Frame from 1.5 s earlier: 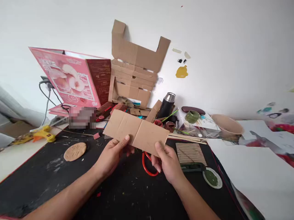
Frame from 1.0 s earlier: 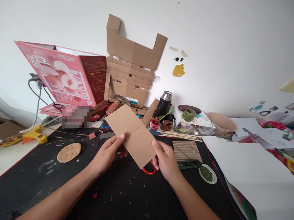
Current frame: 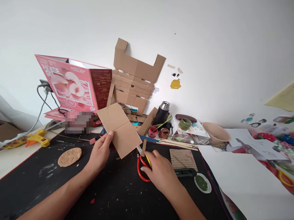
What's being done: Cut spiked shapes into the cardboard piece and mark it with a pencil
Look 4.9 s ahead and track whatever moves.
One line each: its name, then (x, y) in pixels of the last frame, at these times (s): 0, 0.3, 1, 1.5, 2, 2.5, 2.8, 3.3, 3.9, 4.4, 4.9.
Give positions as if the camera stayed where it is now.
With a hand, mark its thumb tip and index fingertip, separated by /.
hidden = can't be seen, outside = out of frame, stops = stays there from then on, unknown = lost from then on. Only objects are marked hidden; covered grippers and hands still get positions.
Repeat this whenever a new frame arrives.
rectangular creased cardboard piece: (119, 129) (120, 130) (122, 131) (134, 141) (118, 126) (109, 123) (109, 123) (110, 124) (112, 124) (127, 137) (133, 140)
scissors with red and yellow handles: (142, 159) (143, 160) (149, 155) (148, 168) (140, 166) (135, 162) (134, 162) (134, 164) (133, 163) (148, 155) (150, 156)
left hand: (115, 131)/(119, 136) (118, 132)/(120, 137) (117, 132)/(119, 139) (127, 138)/(131, 140) (115, 129)/(117, 134) (110, 127)/(109, 135) (110, 128)/(110, 135) (110, 128)/(111, 135) (111, 128)/(113, 137) (123, 139)/(122, 150) (132, 149)/(131, 159)
right hand: (143, 167)/(143, 155) (147, 164)/(143, 155) (147, 150)/(145, 146) (146, 153)/(142, 162) (146, 155)/(133, 158) (147, 160)/(133, 153) (147, 162)/(133, 153) (148, 166)/(132, 154) (146, 165)/(131, 155) (152, 147)/(145, 155) (148, 148)/(146, 152)

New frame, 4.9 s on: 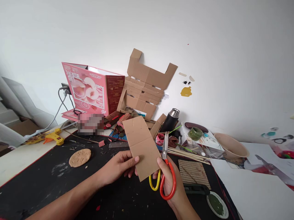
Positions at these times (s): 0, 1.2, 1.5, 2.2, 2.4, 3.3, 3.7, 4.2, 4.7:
rectangular creased cardboard piece: (142, 147) (141, 148) (125, 130) (124, 129) (124, 129) (123, 129) (118, 127) (123, 128) (117, 131)
scissors with red and yellow handles: (164, 167) (162, 170) (158, 170) (151, 176) (151, 177) (151, 178) (148, 181) (146, 183) (144, 184)
left hand: (142, 157)/(139, 167) (136, 154)/(135, 162) (127, 137)/(124, 146) (125, 137)/(122, 146) (125, 137)/(123, 146) (125, 136)/(123, 145) (125, 136)/(122, 144) (129, 142)/(125, 146) (130, 144)/(128, 163)
right hand: (157, 157)/(154, 161) (157, 159)/(154, 170) (158, 159)/(146, 161) (156, 183)/(137, 167) (156, 186)/(137, 167) (157, 172)/(136, 168) (147, 174)/(134, 175) (138, 182)/(132, 179) (136, 185)/(131, 180)

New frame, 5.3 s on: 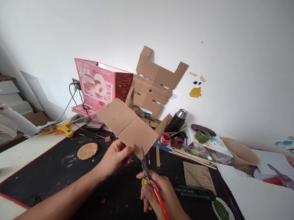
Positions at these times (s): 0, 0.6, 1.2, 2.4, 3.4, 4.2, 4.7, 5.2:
left hand: (137, 144)/(131, 155) (134, 142)/(132, 152) (137, 145)/(129, 159) (139, 145)/(129, 159) (131, 134)/(128, 151) stops
right hand: (141, 184)/(135, 179) (138, 186)/(133, 180) (137, 188)/(133, 181) (139, 183)/(135, 181) (138, 180)/(139, 189) (140, 178)/(145, 189) (142, 178)/(147, 189) (137, 185)/(139, 181)

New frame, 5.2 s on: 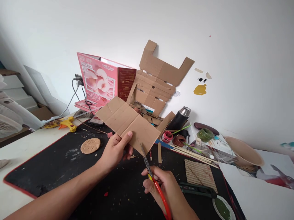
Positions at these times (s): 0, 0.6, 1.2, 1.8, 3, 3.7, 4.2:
left hand: (136, 132)/(132, 148) (135, 131)/(130, 151) (134, 131)/(129, 149) (137, 134)/(132, 149) (138, 134)/(133, 150) (137, 133)/(133, 150) (138, 135)/(131, 156)
right hand: (139, 181)/(141, 177) (141, 194)/(140, 176) (141, 193)/(139, 176) (139, 180)/(141, 180) (142, 175)/(145, 184) (138, 202)/(141, 172) (138, 186)/(142, 178)

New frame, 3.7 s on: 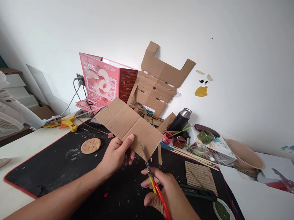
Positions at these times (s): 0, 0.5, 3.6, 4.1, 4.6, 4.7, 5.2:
rectangular creased cardboard piece: (129, 127) (128, 126) hidden hidden (137, 126) stops
right hand: (138, 203)/(141, 174) (138, 187)/(142, 179) unknown

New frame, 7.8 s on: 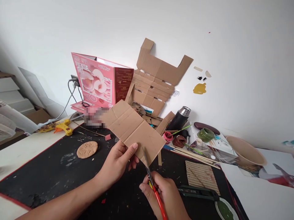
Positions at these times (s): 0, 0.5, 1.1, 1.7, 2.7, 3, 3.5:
right hand: (140, 183)/(144, 189) (144, 179)/(150, 192) (145, 179)/(150, 192) (142, 182)/(145, 192) (137, 190)/(142, 186) (139, 183)/(145, 192) (144, 179)/(148, 192)

